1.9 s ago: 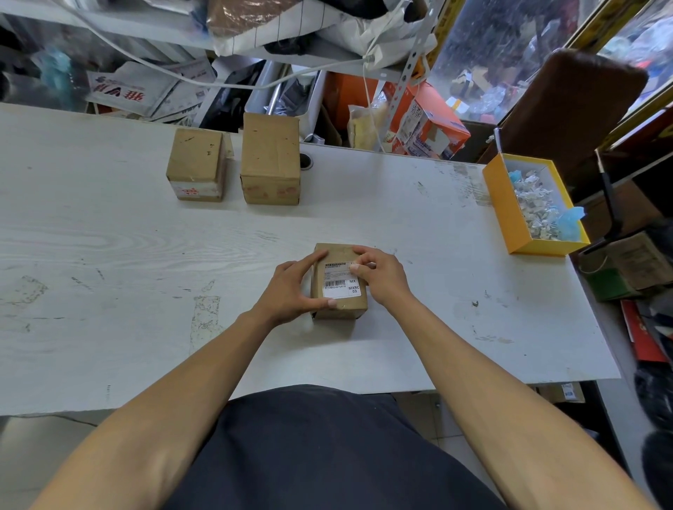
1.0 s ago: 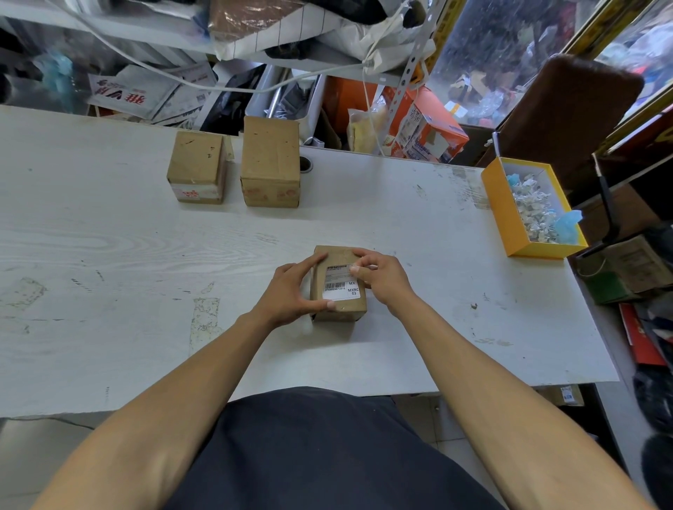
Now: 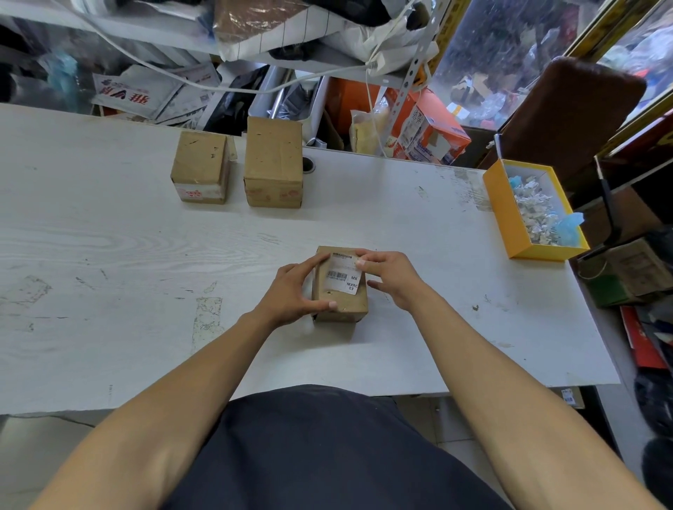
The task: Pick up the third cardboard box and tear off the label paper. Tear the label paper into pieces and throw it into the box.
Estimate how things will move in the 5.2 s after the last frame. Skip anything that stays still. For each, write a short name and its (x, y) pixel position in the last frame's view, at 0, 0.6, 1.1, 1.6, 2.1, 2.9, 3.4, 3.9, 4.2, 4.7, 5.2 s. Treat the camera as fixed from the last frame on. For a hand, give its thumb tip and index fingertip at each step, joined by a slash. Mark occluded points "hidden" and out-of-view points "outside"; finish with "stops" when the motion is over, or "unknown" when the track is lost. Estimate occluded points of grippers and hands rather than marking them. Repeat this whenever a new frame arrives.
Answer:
white barcode label: (344, 273) (373, 205) (345, 218) (367, 203) (370, 212) (370, 224) (385, 206) (367, 236) (372, 232) (354, 236) (356, 222)
left hand: (336, 303)/(326, 251) (337, 297)/(319, 230) (329, 305)/(328, 239) (329, 242)/(329, 234) (345, 286)/(335, 245) (361, 296)/(347, 250) (351, 278)/(330, 229) (345, 312)/(331, 250) (345, 276)/(328, 254) (344, 237)/(327, 251) (331, 213)/(328, 202)
right hand: (355, 265)/(356, 267) (354, 263)/(377, 215) (323, 309)/(346, 228) (328, 260)/(363, 210) (338, 282)/(366, 219) (353, 302)/(371, 233) (347, 279)/(382, 222) (340, 307)/(371, 243) (345, 272)/(370, 235) (353, 240)/(364, 233) (367, 208)/(367, 208)

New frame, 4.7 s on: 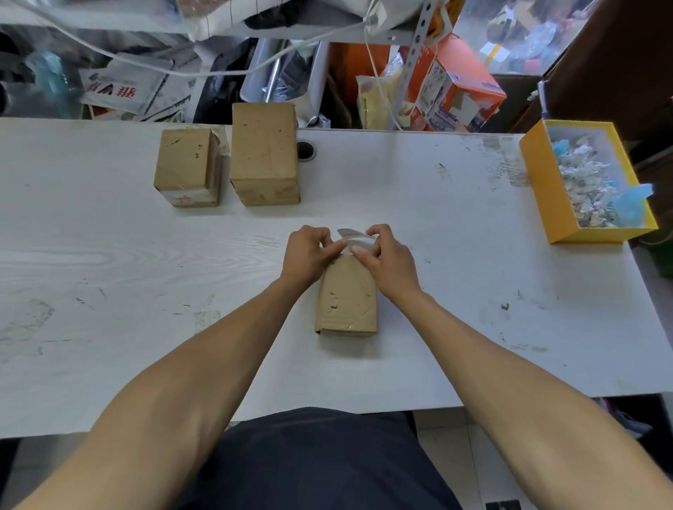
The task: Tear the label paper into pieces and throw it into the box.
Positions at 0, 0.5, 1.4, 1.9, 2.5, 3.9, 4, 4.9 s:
white barcode label: (356, 239) (354, 227) (398, 224) (396, 229) (402, 221) (398, 235) (401, 230) (436, 236)
left hand: (344, 240)/(326, 257) (325, 219)/(321, 205) (396, 223)/(397, 206) (396, 219)/(390, 215) (395, 223)/(403, 213) (406, 225)/(395, 232) (406, 224)/(395, 229) (438, 230)/(428, 234)
right hand: (355, 244)/(369, 233) (365, 211)/(367, 209) (419, 209)/(420, 206) (420, 216)/(410, 208) (416, 218)/(408, 212) (399, 237)/(410, 224) (403, 227)/(408, 223) (441, 241)/(447, 232)

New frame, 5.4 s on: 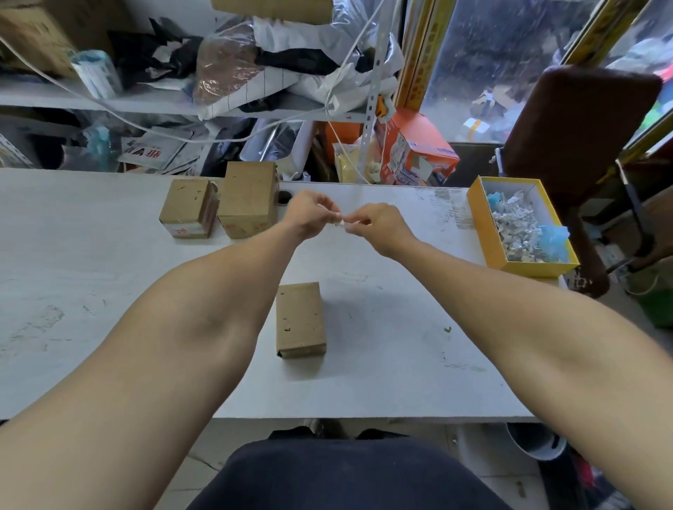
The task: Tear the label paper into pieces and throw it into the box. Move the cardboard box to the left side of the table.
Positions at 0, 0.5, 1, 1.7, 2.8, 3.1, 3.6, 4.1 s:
white barcode label: (343, 222) (395, 202) (495, 203) (547, 183) (557, 193) hidden hidden hidden
left hand: (343, 219)/(338, 219) (396, 204)/(394, 204) (500, 206)/(496, 205) (551, 186)/(543, 188) (561, 184)/(554, 193) (562, 184)/(556, 186) (560, 211)/(540, 175) (428, 252)/(402, 208)
right hand: (346, 224)/(345, 220) (389, 210)/(398, 203) (494, 213)/(492, 208) (579, 167)/(566, 165) (574, 185)/(570, 169) (569, 188)/(566, 170) (564, 200)/(556, 180) (458, 230)/(448, 206)

